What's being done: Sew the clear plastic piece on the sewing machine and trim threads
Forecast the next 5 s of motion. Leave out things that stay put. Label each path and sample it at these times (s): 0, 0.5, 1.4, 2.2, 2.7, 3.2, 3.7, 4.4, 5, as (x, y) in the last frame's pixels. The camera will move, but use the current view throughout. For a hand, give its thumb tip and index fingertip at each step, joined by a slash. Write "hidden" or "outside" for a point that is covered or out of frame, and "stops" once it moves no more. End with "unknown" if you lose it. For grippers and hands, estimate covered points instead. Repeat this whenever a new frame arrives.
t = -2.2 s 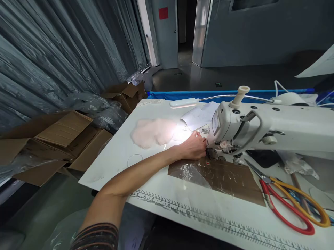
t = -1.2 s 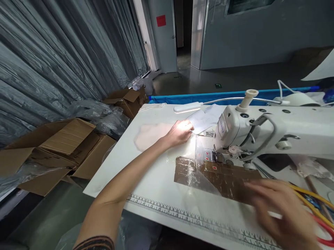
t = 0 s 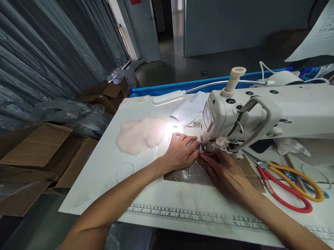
clear plastic piece: (192, 169) (192, 168) (192, 171) (196, 165) (199, 170) (195, 171) (195, 172) (193, 178) (191, 172)
left hand: (198, 151)/(198, 147) (198, 150)/(199, 147) (194, 153)/(200, 155) (220, 197)/(206, 175) (211, 196)/(209, 179) (200, 169)/(198, 166) (201, 171)/(200, 165) (205, 176)/(208, 176) (206, 181)/(207, 173)
right hand: (209, 166)/(202, 157) (207, 164)/(201, 154) (217, 163)/(210, 157) (223, 160)/(219, 162) (221, 163)/(213, 159) (209, 174)/(203, 165) (208, 172)/(206, 170) (210, 173)/(212, 177) (233, 184)/(236, 187)

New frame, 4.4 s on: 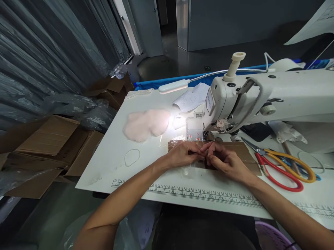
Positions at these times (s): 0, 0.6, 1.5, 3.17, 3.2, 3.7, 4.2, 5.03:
clear plastic piece: (194, 161) (193, 154) (192, 154) (187, 150) (187, 150) (187, 150) (188, 153) (191, 154)
left hand: (205, 159)/(208, 160) (206, 161)/(207, 155) (195, 185)/(189, 179) (205, 161)/(199, 158) (205, 161)/(198, 158) (204, 164)/(200, 163) (211, 189)/(203, 182) (198, 120)/(198, 123)
right hand: (210, 156)/(211, 160) (231, 166)/(233, 169) (224, 149)/(218, 153) (231, 156)/(231, 161) (233, 161)/(233, 167) (231, 230)/(230, 230) (213, 162)/(202, 155) (215, 158)/(203, 154)

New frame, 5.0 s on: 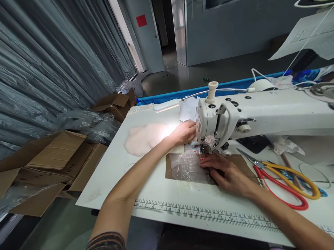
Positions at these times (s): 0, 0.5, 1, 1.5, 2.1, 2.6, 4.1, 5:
left hand: (195, 133)/(195, 136) (193, 191)/(194, 187) (189, 187)/(193, 189) (189, 186)/(191, 188) (195, 187)/(195, 186) (195, 187)/(195, 187) (199, 158)/(199, 151) (199, 158)/(200, 151)
right hand: (212, 172)/(201, 168) (208, 165)/(196, 157) (210, 166)/(197, 158) (209, 168)/(197, 160) (211, 168)/(199, 159) (210, 177)/(197, 173) (211, 170)/(201, 164) (212, 171)/(201, 164)

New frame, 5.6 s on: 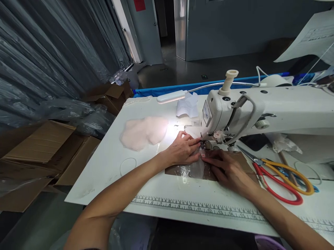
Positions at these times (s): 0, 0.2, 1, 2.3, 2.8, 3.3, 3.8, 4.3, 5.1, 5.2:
clear plastic piece: (190, 165) (190, 165) (191, 167) (192, 162) (193, 160) (196, 161) (196, 160) (196, 159) (197, 157) (197, 156)
left hand: (201, 155)/(201, 147) (202, 155)/(200, 148) (200, 166)/(202, 159) (203, 159)/(199, 150) (201, 154)/(197, 145) (200, 164)/(200, 163) (201, 160)/(201, 161) (202, 165)/(200, 165) (202, 166)/(200, 167) (203, 170)/(198, 168)
right hand: (213, 167)/(202, 161) (213, 167)/(202, 161) (213, 168)/(202, 160) (212, 166)/(203, 153) (214, 163)/(206, 151) (216, 158)/(207, 154) (209, 167)/(202, 157) (213, 158)/(204, 152) (212, 162)/(202, 157) (212, 162)/(202, 156)

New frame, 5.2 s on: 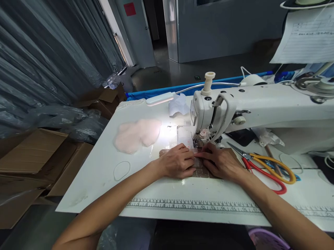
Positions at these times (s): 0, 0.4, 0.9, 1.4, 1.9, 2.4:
clear plastic piece: (190, 156) (189, 154) (187, 152) (186, 150) (186, 147) (186, 146)
left hand: (196, 169)/(192, 167) (196, 172)/(192, 164) (195, 170)/(193, 158) (194, 169)/(193, 154) (195, 167)/(193, 149) (196, 165)/(191, 149)
right hand: (204, 160)/(195, 155) (204, 159)/(195, 151) (204, 159)/(196, 150) (204, 160)/(195, 152) (206, 157)/(200, 150) (212, 153)/(207, 148)

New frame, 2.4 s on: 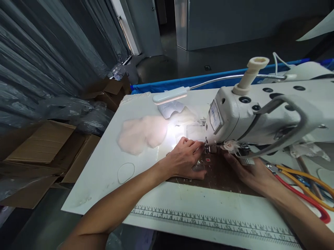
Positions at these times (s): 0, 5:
left hand: (208, 174)/(202, 153) (198, 152)/(193, 148)
right hand: (229, 160)/(222, 153) (293, 186)/(284, 169)

